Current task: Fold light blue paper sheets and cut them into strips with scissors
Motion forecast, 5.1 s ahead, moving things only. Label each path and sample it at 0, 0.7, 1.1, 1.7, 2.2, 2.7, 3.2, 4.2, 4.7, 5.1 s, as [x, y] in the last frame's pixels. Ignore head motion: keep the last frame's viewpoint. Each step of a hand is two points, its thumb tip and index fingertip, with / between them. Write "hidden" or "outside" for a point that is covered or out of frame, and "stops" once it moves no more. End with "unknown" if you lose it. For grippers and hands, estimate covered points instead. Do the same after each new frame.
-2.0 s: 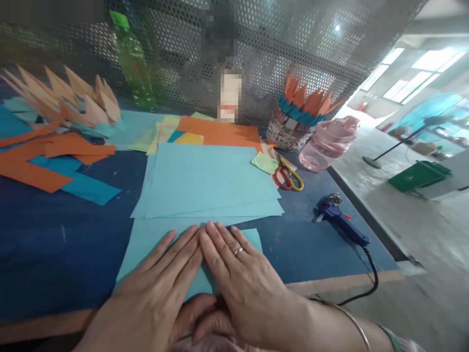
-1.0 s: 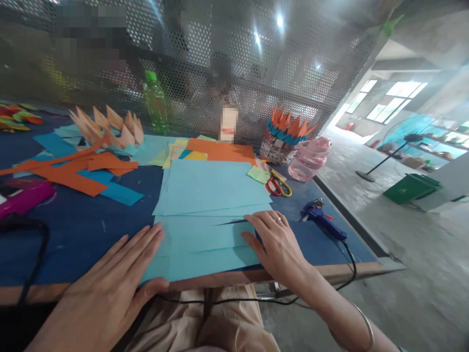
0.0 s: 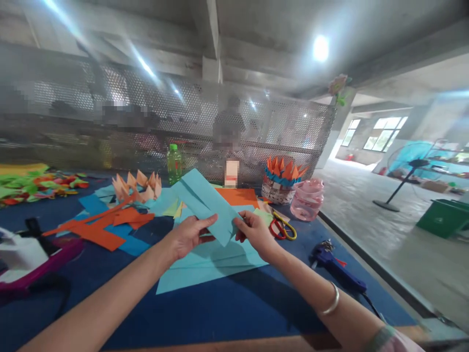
folded light blue paper: [207, 205] [207, 211] [204, 209] [200, 206] [198, 203] [198, 202] [198, 202] [209, 204] [205, 202] [205, 200]
red and yellow scissors: [281, 225] [276, 219] [254, 219] [239, 243] stops
left hand: [223, 216]/[222, 223] [216, 216]/[217, 212] [210, 213]/[211, 210] unknown
right hand: [232, 218]/[234, 223] [278, 223]/[281, 218] [247, 218]/[248, 211] [245, 222]/[225, 237] [243, 225]/[221, 247] [245, 223]/[222, 246] [244, 225]/[223, 248] [244, 227]/[222, 248] [250, 224]/[223, 246] [250, 222]/[224, 247]

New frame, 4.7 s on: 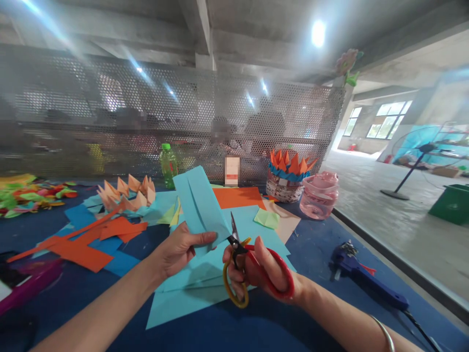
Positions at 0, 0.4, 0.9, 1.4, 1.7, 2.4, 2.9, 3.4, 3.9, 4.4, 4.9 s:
folded light blue paper: [202, 208] [201, 207] [204, 207] [205, 209] [208, 209] [204, 217] [199, 213] [200, 215] [206, 220] [208, 225] [214, 230]
left hand: [219, 235]/[220, 230] [219, 238]/[220, 233] [220, 240]/[224, 235] [222, 243]/[227, 233] [224, 243]/[228, 231] [212, 219]/[213, 214] [208, 216]/[209, 211] [211, 217]/[210, 213] [215, 224]/[215, 220] [218, 227]/[219, 223] [221, 232]/[224, 229]
right hand: [258, 235]/[226, 264] [258, 232]/[227, 266] [262, 230]/[227, 266] [256, 234]/[239, 268] [248, 238]/[242, 267] [247, 248]/[243, 288] [251, 244]/[244, 285] [254, 241]/[244, 282] [254, 241]/[245, 280] [254, 240]/[244, 275] [254, 238]/[239, 275]

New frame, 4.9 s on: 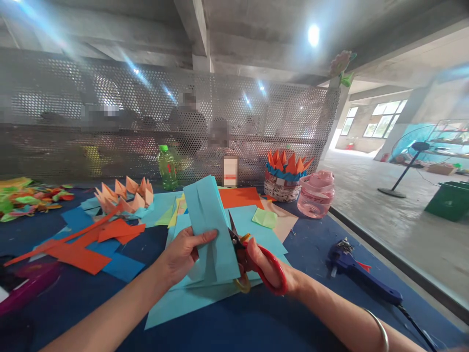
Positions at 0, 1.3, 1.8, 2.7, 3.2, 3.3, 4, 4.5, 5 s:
folded light blue paper: [212, 230] [208, 252] [212, 255] [218, 261] [212, 254] [207, 247] [202, 243] [201, 241] [212, 258]
red and yellow scissors: [247, 256] [247, 269] [250, 265] [252, 262] [252, 259] [252, 260] [248, 268] [247, 269] [252, 263]
left hand: [219, 232]/[222, 229] [211, 221]/[213, 220] [214, 223]/[216, 221] [222, 231]/[225, 229] [214, 226]/[217, 222] [210, 221]/[212, 218] [204, 214]/[204, 209] [206, 216]/[206, 213] [216, 225]/[221, 222]
right hand: [251, 237]/[236, 274] [244, 248]/[236, 294] [248, 239]/[221, 270] [248, 236]/[220, 259] [255, 231]/[230, 260] [254, 233]/[230, 265] [248, 241]/[227, 275] [246, 245]/[233, 283] [249, 240]/[233, 273]

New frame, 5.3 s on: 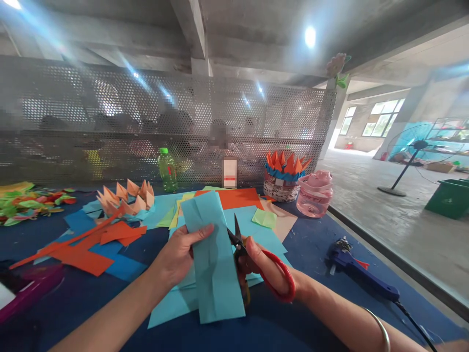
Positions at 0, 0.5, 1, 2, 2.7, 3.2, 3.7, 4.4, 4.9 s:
folded light blue paper: [213, 254] [219, 260] [218, 272] [217, 283] [217, 284] [217, 286] [218, 288] [217, 291] [217, 277]
left hand: [217, 226]/[218, 223] [222, 233]/[226, 227] [223, 234]/[226, 228] [217, 225]/[219, 221] [220, 226]/[220, 223] [221, 228]/[220, 225] [224, 230]/[225, 228] [225, 232]/[227, 228] [201, 212]/[205, 211]
right hand: [248, 236]/[241, 269] [228, 262]/[234, 260] [228, 267]/[240, 277] [240, 244]/[242, 274] stops

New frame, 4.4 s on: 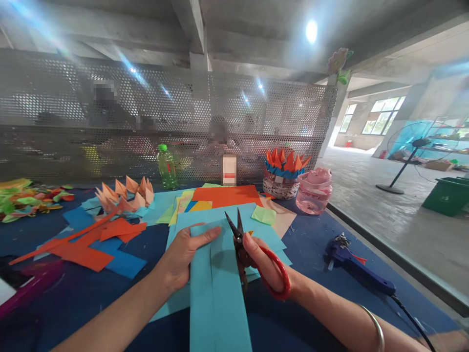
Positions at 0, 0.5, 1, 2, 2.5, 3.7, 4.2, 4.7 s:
folded light blue paper: [217, 286] [217, 272] [210, 260] [220, 240] [229, 236] [225, 234] [224, 261] [225, 230]
red and yellow scissors: [251, 255] [252, 256] [248, 258] [253, 242] [253, 243] [252, 243] [246, 255] [251, 271]
left hand: [225, 228]/[227, 224] [201, 208]/[204, 207] [189, 205]/[187, 205] [146, 211]/[144, 206] [218, 229]/[216, 227] [210, 214]/[214, 202] [214, 230]/[221, 219] [203, 214]/[201, 212]
right hand: [245, 233]/[241, 268] [226, 257]/[236, 253] [222, 283]/[226, 250] [233, 254]/[235, 231] [232, 250]/[238, 241] [236, 245]/[235, 239] [228, 264]/[226, 259] [238, 241]/[228, 250]

